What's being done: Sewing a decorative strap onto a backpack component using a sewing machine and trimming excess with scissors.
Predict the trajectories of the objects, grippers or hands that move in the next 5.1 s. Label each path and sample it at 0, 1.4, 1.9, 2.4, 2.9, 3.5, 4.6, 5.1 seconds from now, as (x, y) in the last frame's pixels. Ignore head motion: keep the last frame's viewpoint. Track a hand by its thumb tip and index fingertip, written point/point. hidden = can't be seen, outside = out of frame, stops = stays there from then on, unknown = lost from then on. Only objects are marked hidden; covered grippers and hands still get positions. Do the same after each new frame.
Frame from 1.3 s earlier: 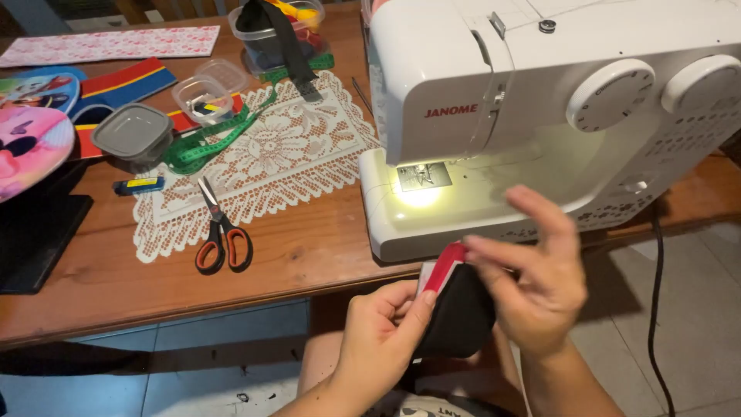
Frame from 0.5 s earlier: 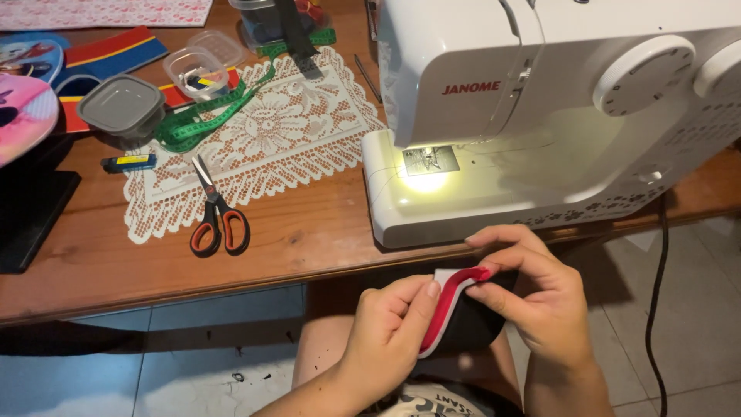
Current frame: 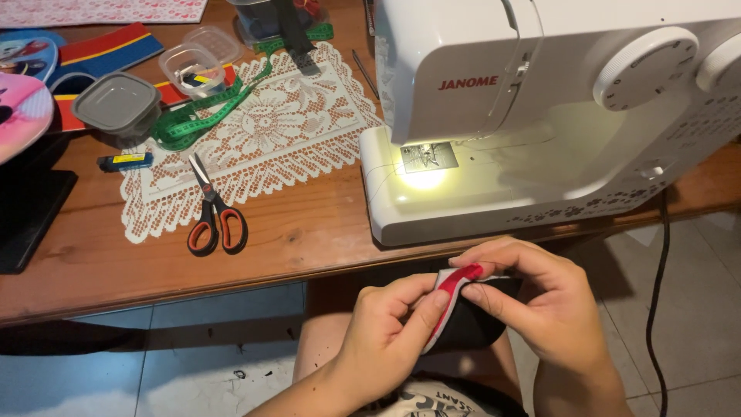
black fabric strip with red trim and patterned lining: (463, 315) (595, 276) (590, 307) (519, 328) (429, 342) (424, 344) (408, 339) (375, 342)
left hand: (443, 294)/(466, 282) (464, 368)/(441, 354) (395, 361)/(387, 345) (327, 360)/(336, 333) (294, 338)/(291, 350) (298, 372)/(285, 368) (314, 344)/(299, 347) (350, 346)/(350, 348)
right hand: (465, 291)/(467, 276) outside unknown

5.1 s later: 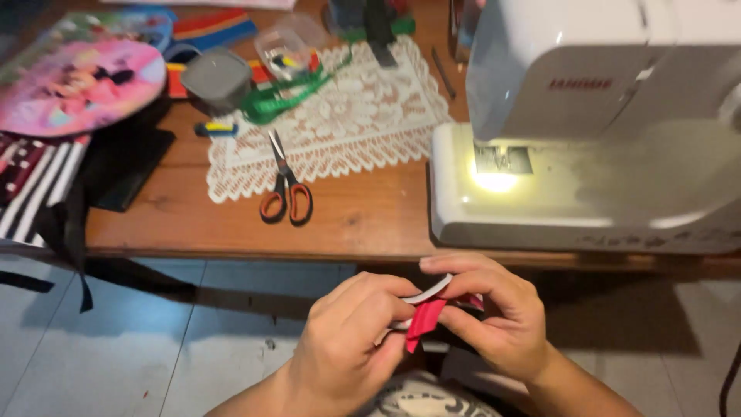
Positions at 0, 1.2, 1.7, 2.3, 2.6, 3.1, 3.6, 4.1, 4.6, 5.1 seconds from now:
black fabric strip with red trim and patterned lining: (428, 319) (458, 289) (474, 259) (450, 265) (438, 271) (432, 269) (433, 267) (434, 274) (446, 273) (461, 283)
left hand: (406, 316)/(407, 318) (461, 284)/(448, 261) (466, 232)/(450, 200) (449, 254)/(432, 243) (438, 249)/(416, 231) (417, 252)/(398, 235) (421, 252)/(401, 238) (425, 250)/(425, 236) (455, 244)/(449, 231) (468, 266)/(463, 247)
right hand: (437, 307)/(441, 298) (480, 286)/(496, 280) (496, 214)/(508, 214) (469, 240)/(477, 247) (464, 245)/(472, 253) (450, 247)/(463, 258) (452, 250)/(461, 257) (449, 252)/(475, 249) (451, 249)/(475, 240) (479, 251)/(480, 245)

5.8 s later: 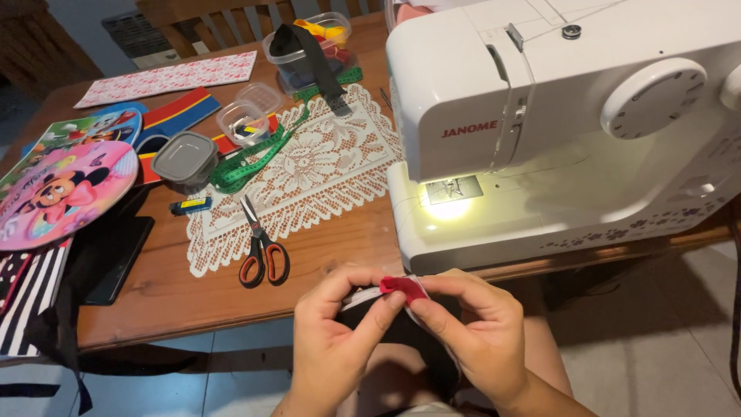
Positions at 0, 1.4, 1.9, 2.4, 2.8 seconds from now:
black fabric strip with red trim and patterned lining: (408, 324) (434, 255) (437, 255) (443, 242) (441, 244)
left hand: (399, 294)/(393, 288) (420, 195)/(428, 192) (416, 197)/(430, 179) (427, 204)/(434, 194) (428, 202)/(434, 191)
right hand: (412, 304)/(412, 287) (451, 222)/(454, 223) (460, 223)/(470, 230) (470, 214)/(473, 226) (476, 218)/(477, 234)

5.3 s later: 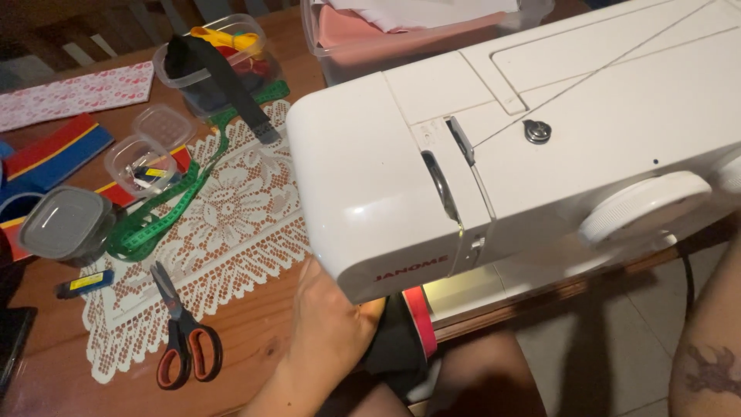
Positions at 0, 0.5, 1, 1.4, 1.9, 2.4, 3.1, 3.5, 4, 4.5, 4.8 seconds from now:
left hand: (371, 275)/(365, 283) (371, 278)/(366, 283) (374, 274)/(364, 282) (371, 270)/(370, 271) (369, 275)/(369, 272) (381, 282)/(376, 275) (401, 372)/(402, 327) (408, 370)/(403, 330) (407, 365)/(404, 332) (401, 362)/(393, 334) (394, 358)/(349, 340)

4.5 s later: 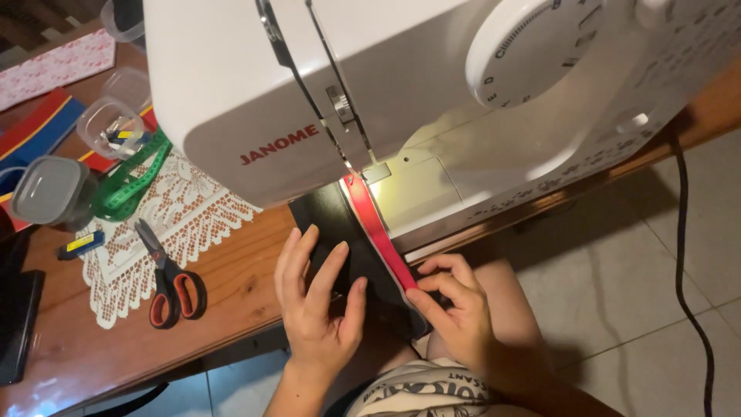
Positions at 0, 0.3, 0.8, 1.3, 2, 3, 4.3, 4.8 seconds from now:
black fabric strip with red trim and patterned lining: (365, 257) (364, 253) (365, 263) (368, 260) (357, 226) (371, 252) (375, 290) (376, 292)
left hand: (357, 277)/(343, 250) (357, 278)/(308, 263) (367, 297)/(346, 287) (409, 311)/(404, 305) (412, 305)/(388, 316) (394, 342)/(388, 317) (361, 254)/(375, 232) (357, 255)/(375, 235)
right hand: (411, 292)/(413, 293) (410, 288)/(413, 286) (409, 282)/(413, 281) (418, 295)/(423, 292) (420, 301)/(422, 299) (421, 279)/(404, 275) (396, 282)/(392, 238) (393, 286)/(386, 242)

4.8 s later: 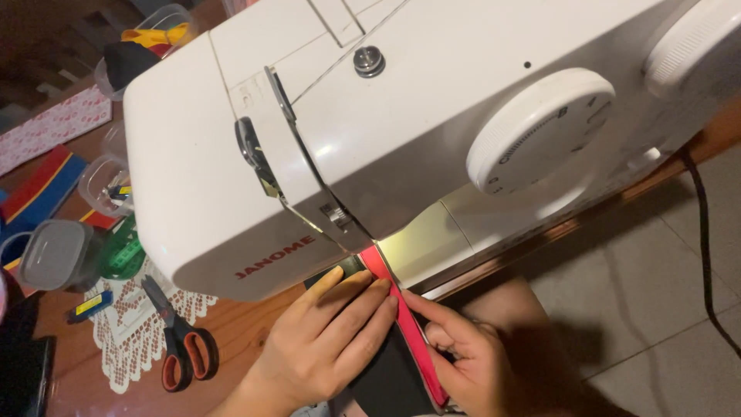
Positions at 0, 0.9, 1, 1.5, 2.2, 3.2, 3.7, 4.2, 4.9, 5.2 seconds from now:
black fabric strip with red trim and patterned lining: (399, 359) (394, 353) (393, 351) (393, 349) (392, 349) (400, 344) (399, 344) (393, 340) (400, 341) (401, 339)
left hand: (378, 329)/(393, 302) (372, 363)/(395, 290) (373, 360)/(395, 289) (369, 371)/(392, 284) (374, 336)/(389, 280) (378, 358)/(397, 285) (370, 326)/(396, 282) (363, 314)/(386, 274) (394, 342)/(396, 289) (384, 324)/(394, 289)
right hand: (416, 341)/(404, 295) (416, 335)/(403, 296) (415, 334)/(403, 295) (416, 330)/(401, 289) (414, 322)/(401, 285) (412, 328)/(404, 285) (413, 320)/(403, 283) (416, 313)/(403, 277) (415, 324)/(405, 281) (416, 323)/(404, 283)

